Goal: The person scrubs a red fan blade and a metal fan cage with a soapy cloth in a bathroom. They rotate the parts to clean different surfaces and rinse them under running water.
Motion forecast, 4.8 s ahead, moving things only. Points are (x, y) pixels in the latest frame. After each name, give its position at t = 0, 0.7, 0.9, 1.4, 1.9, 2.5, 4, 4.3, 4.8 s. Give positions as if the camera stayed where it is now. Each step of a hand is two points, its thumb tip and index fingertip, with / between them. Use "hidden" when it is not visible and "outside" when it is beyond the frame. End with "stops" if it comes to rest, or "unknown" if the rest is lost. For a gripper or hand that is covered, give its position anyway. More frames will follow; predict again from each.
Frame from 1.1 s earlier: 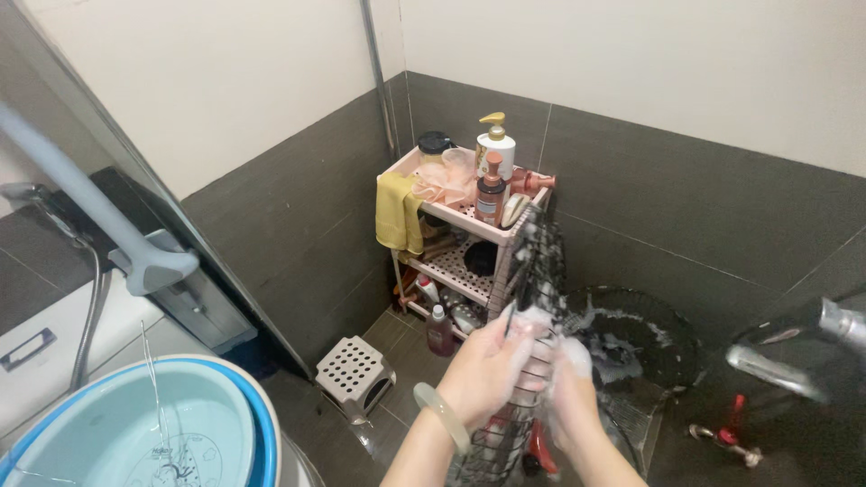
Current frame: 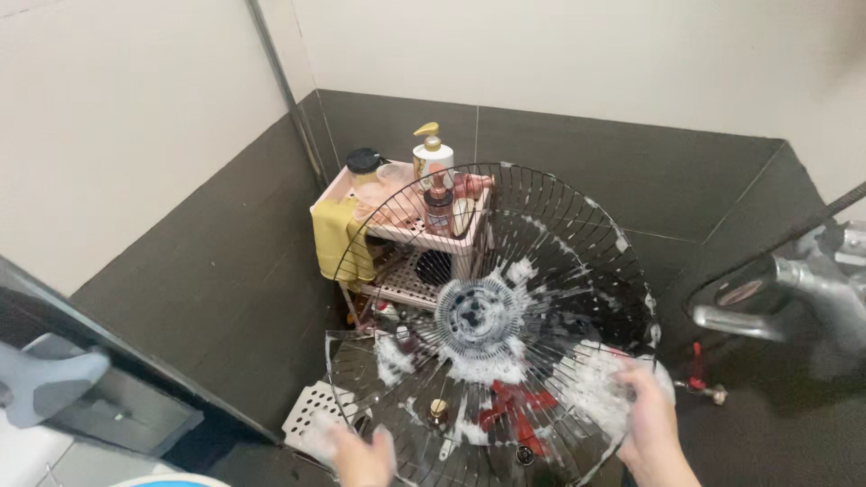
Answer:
black wire fan cage: (484, 317) (439, 319) (468, 316) (538, 303) (542, 321) (557, 328) (616, 331) (595, 321) (557, 307)
soapy white cloth: (602, 386) (577, 363) (518, 343) (502, 328) (516, 342) (525, 325) (526, 339) (486, 357) (491, 344)
left hand: (392, 418)/(365, 399) (360, 360)/(367, 359) (361, 348)/(381, 347) (391, 317)/(417, 313) (384, 320)/(409, 316) (404, 322)/(434, 328) (444, 326)/(486, 344) (426, 333)/(455, 334) (411, 343)/(434, 337)
right hand: (620, 373)/(606, 355) (588, 322)/(582, 325) (523, 310)/(515, 306) (483, 360)/(479, 324) (524, 373)/(519, 357) (526, 301)/(528, 299) (505, 358)/(505, 334) (486, 374)/(476, 358) (490, 373)/(491, 373)

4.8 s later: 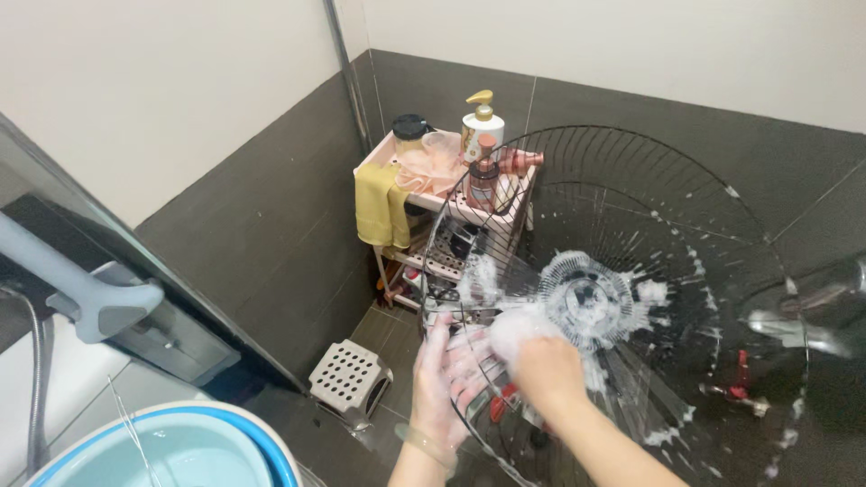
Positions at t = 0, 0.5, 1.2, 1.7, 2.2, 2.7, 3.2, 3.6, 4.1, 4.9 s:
black wire fan cage: (599, 303) (602, 296) (611, 312) (602, 310) (618, 314) (603, 319) (527, 349) (540, 351) (545, 337) (603, 327)
soapy white cloth: (521, 333) (544, 318) (522, 321) (560, 318) (553, 372) (582, 358) (522, 403) (554, 331) (520, 295) (525, 323)
left hand: (439, 322)/(463, 319) (444, 324)/(466, 320) (475, 333)/(475, 311) (450, 326)/(462, 312) (462, 324)/(471, 311) (465, 317)/(468, 306) (527, 327)/(489, 285) (548, 411)/(503, 338) (462, 350)/(446, 322) (475, 354)/(479, 328)
right hand: (517, 361)/(518, 362) (533, 347)/(534, 351) (515, 343)/(520, 341) (549, 337)/(545, 325) (534, 397)/(525, 366) (558, 390)/(550, 370) (492, 396)/(494, 371) (543, 330)/(542, 307) (510, 279)/(508, 269) (516, 341)/(521, 316)

